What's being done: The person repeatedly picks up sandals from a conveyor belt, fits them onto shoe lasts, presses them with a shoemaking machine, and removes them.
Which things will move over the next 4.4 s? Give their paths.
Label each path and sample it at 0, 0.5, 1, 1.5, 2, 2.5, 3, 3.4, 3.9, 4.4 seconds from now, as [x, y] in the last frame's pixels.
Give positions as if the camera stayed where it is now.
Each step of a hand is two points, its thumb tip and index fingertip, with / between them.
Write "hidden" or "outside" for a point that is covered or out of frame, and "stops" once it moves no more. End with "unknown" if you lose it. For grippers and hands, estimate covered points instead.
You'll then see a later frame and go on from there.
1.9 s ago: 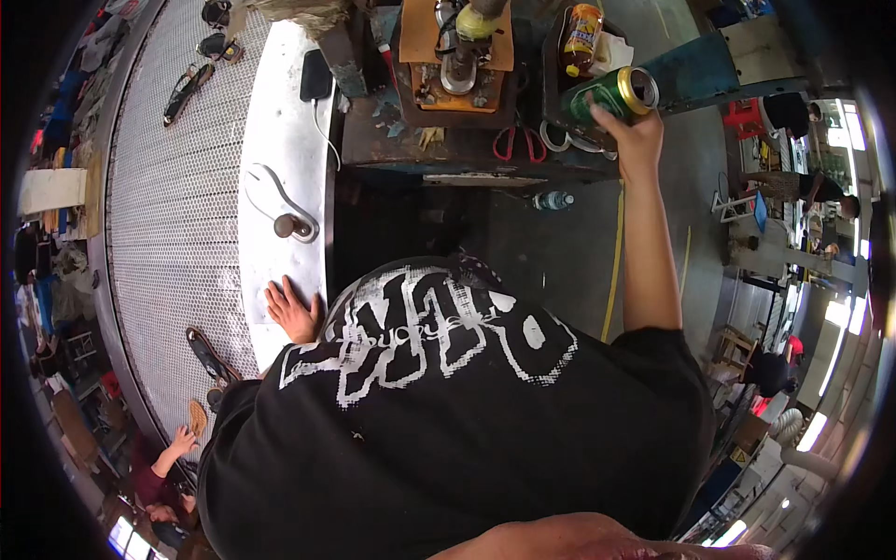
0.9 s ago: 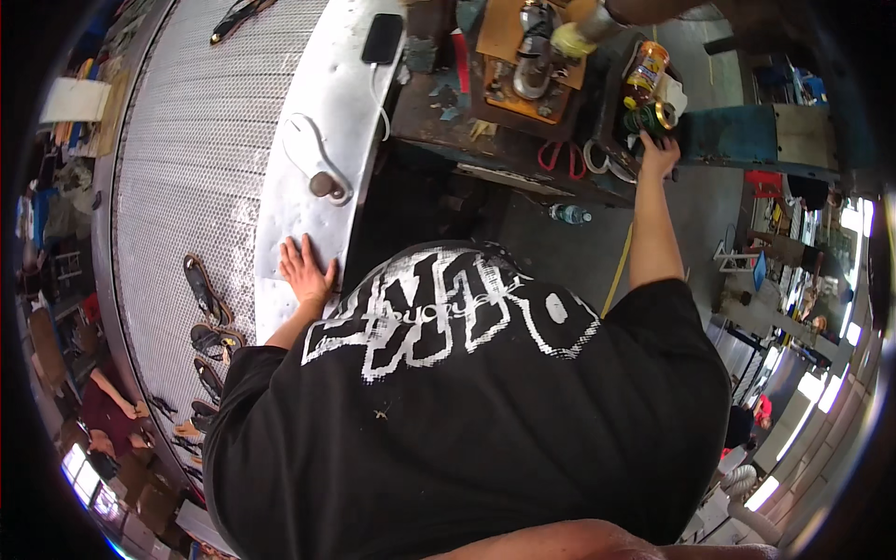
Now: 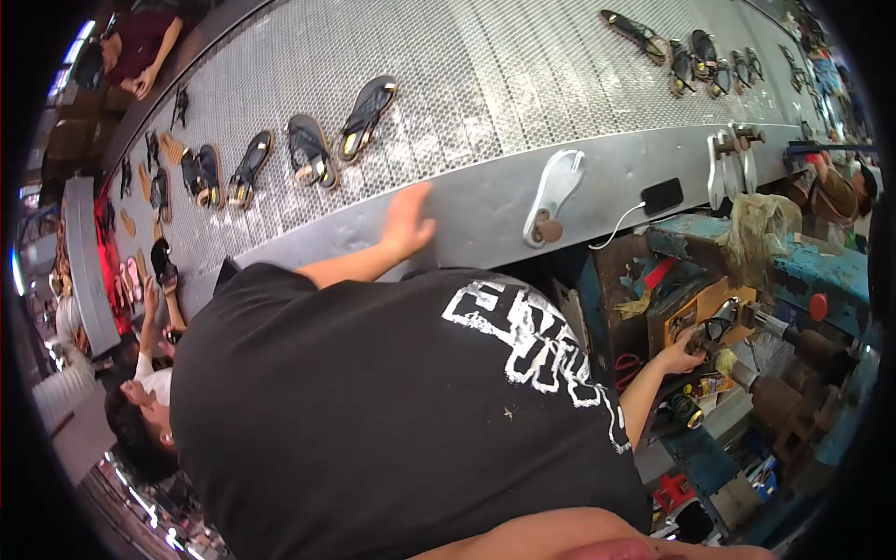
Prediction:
metal shoe last with peg: [711, 330] [714, 331] [674, 326] [604, 310] [673, 350] [710, 337] [702, 340] stops
metal shoe last with peg: [553, 197] [553, 197] [553, 197] [553, 197] [553, 197] [553, 197] [541, 202] [532, 228] [580, 283] [646, 327]
black strappy sandal: [718, 325] [720, 327] [677, 315] [596, 84] stops
black strappy sandal: [311, 150] [320, 149] [345, 139] [566, 168] [688, 352] [719, 337] [710, 335] stops
black strappy sandal: [368, 116] [368, 116] [368, 116] [368, 116] [368, 116] [368, 116] [421, 101] [434, 148] [589, 158] [672, 323]
left hand: [430, 223]/[427, 186] [343, 168]/[312, 181] [386, 167]/[383, 150] [570, 194]/[577, 194] [618, 345]/[631, 326] [382, 190]/[360, 163] [401, 129]/[389, 111] [434, 154]/[453, 156] [578, 174]/[588, 183] [639, 336]/[647, 322]
right hand: [686, 325]/[703, 349] [685, 333]/[703, 356] [633, 326]/[666, 340] [569, 353]/[603, 321] [632, 351]/[664, 359] [677, 336]/[697, 351] [497, 238]/[541, 226] [539, 236]/[544, 228] [599, 304]/[600, 298] [589, 366]/[628, 357]

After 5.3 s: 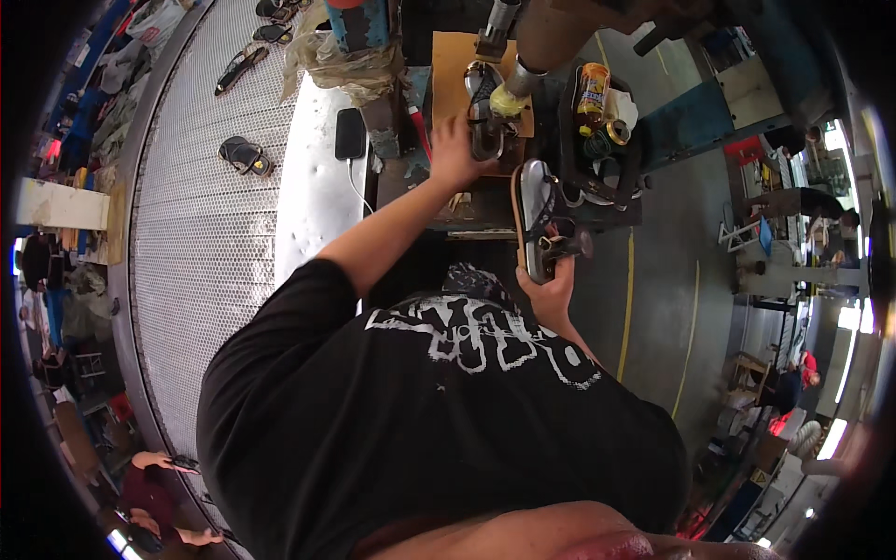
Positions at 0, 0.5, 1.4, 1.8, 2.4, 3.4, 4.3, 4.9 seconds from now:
metal shoe last with peg: [483, 109] [404, 201] [305, 266] [306, 267] [301, 283] stops
metal shoe last with peg: [539, 221] [490, 159] [483, 109] [483, 109] [490, 108] [481, 105] [364, 283] [449, 226]
black strappy sandal: [483, 101] [408, 193] [302, 261] [302, 262] [298, 280] stops
black strappy sandal: [533, 217] [490, 150] [484, 101] [484, 101] [486, 100] [485, 96] [193, 207] [193, 207]
black strappy sandal: [237, 419] [237, 419] [237, 419] [237, 419] [237, 419] [232, 341] [304, 236] [415, 206]
left hand: [487, 157]/[464, 115] [414, 261]/[396, 226] [339, 294]/[304, 280] [339, 294]/[303, 281] [337, 304]/[299, 291] [254, 361]/[244, 360] [321, 245]/[341, 231] [438, 224]/[439, 199]
right hand: [520, 271]/[549, 234] [482, 208]/[501, 170] [604, 174]/[619, 160] [531, 204]/[531, 194] [479, 142]/[518, 124] [472, 146]/[505, 122] [396, 321]/[380, 272] [456, 283]/[468, 236]

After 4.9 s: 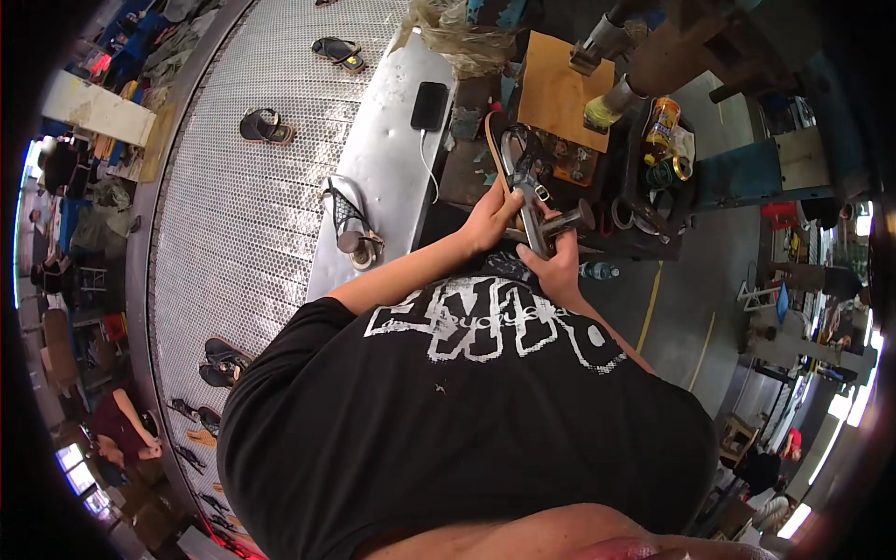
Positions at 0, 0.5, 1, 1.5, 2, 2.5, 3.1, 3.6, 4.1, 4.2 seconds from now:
metal shoe last with peg: [350, 221] [350, 221] [350, 221] [350, 221] [346, 221] [342, 253] [536, 215] [609, 222] [564, 103] [565, 105]
metal shoe last with peg: [532, 196] [563, 129] [585, 110] [567, 120] [567, 120] [567, 120] [567, 120] [566, 117] [365, 235] [345, 245]
black strappy sandal: [347, 217] [347, 217] [347, 217] [347, 217] [343, 215] [231, 175] stops
black strappy sandal: [515, 165] [566, 123] [582, 105] [569, 112] [569, 112] [569, 112] [569, 112] [569, 109] [369, 230] [346, 240]
black strappy sandal: [228, 357] [228, 357] [228, 357] [227, 347] [233, 310] [266, 242] [544, 212] [616, 218] [565, 96] [563, 96]
left hand: [520, 192]/[523, 173] [513, 224]/[514, 211] [371, 291]/[357, 271] [257, 340]/[256, 362] [247, 333]/[251, 326] [293, 233]/[296, 219] [522, 262]/[529, 242] [557, 162]/[553, 118] [397, 276]/[368, 250] [377, 285]/[344, 266]
right hand: [523, 249]/[543, 210] [546, 164]/[568, 146] [578, 128]/[597, 120] [476, 213]/[481, 193] [360, 265]/[370, 228] [384, 290]/[368, 237] [526, 271]/[558, 229] [575, 267]/[609, 241] [545, 150]/[575, 129] [547, 142]/[582, 122]

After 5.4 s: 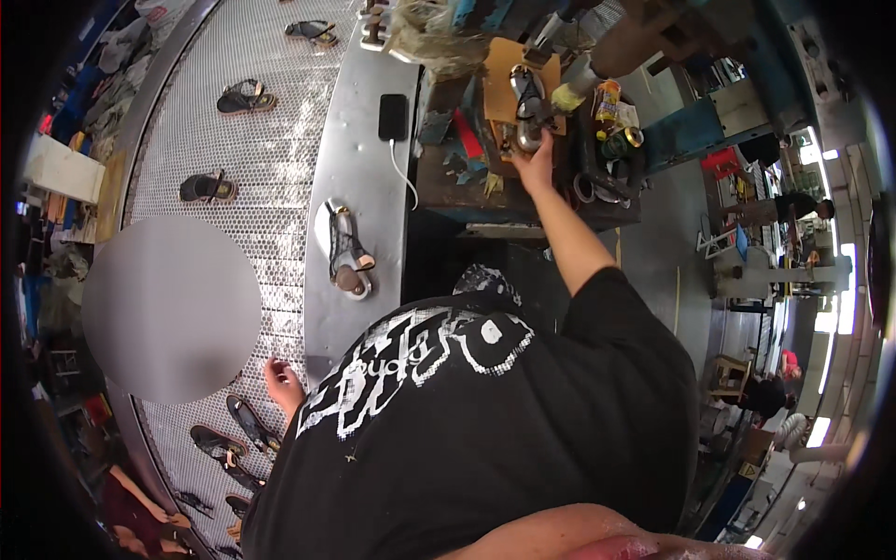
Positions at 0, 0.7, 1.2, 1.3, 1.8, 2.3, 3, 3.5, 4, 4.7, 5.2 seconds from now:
white paper tissue: [627, 116] [627, 116] [648, 115] [657, 121] [628, 142] [618, 136] [617, 135] [621, 124] [627, 119] [539, 237] [616, 254]
left hand: [286, 371]/[273, 356] [411, 330]/[410, 310] [441, 350]/[429, 337] [435, 348]/[423, 335] [412, 332]/[401, 320] unknown
right hand: [514, 153]/[544, 130] [627, 128]/[636, 126] [658, 113]/[659, 112] [652, 126]/[655, 122] [622, 135]/[627, 123] [612, 135]/[621, 122] [617, 127]/[622, 122] [618, 121]/[619, 113] [627, 120]/[623, 110] [539, 214]/[530, 199] [617, 278]/[626, 257]

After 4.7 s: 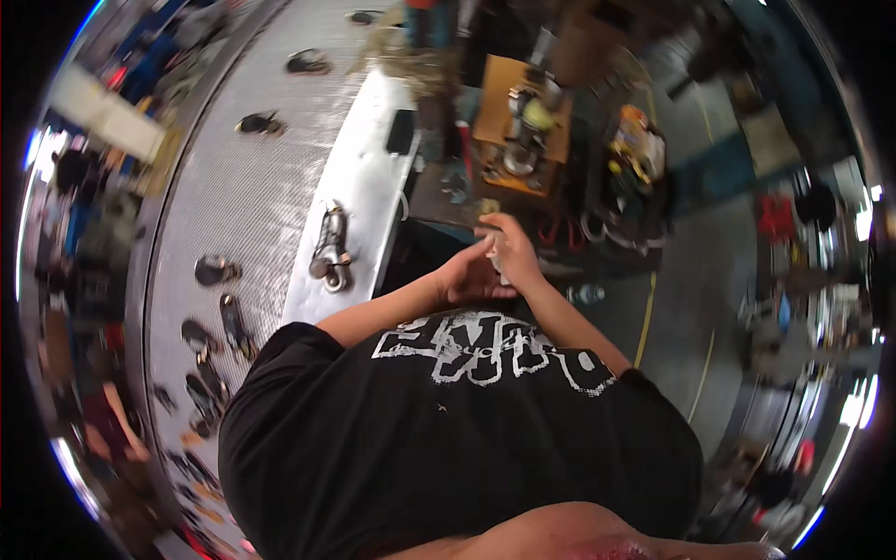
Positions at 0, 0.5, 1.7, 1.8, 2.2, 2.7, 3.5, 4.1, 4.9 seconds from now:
white paper tissue: [498, 256] [610, 303] hidden hidden hidden hidden [677, 30] outside hidden
left hand: [494, 242]/[520, 251] [624, 315]/[623, 312] [783, 240]/[780, 223] [775, 234]/[777, 217] [774, 175]/[774, 155] [746, 104]/[743, 90] [652, 47]/[644, 49] [634, 26]/[626, 26] [706, 142]/[704, 145]
right hand: [500, 233]/[494, 217] [600, 328]/[618, 307] [774, 240]/[765, 228] [773, 223]/[763, 210] [769, 164]/[759, 155] [733, 93]/[721, 88] [677, 26]/[672, 27] outside [665, 70]/[661, 72]

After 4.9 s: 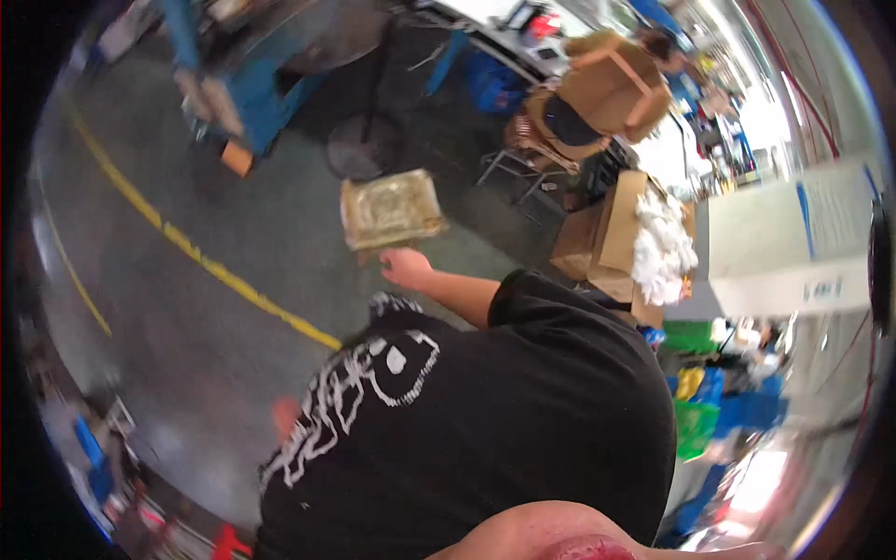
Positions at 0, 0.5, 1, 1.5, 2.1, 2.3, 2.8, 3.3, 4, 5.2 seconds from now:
left hand: [290, 391]/[286, 387] [214, 370]/[208, 366] [148, 305]/[151, 308] [86, 179]/[87, 180] unknown
right hand: [393, 262]/[393, 255] [265, 224]/[265, 217] [194, 171]/[198, 165] [170, 115]/[177, 106] unknown

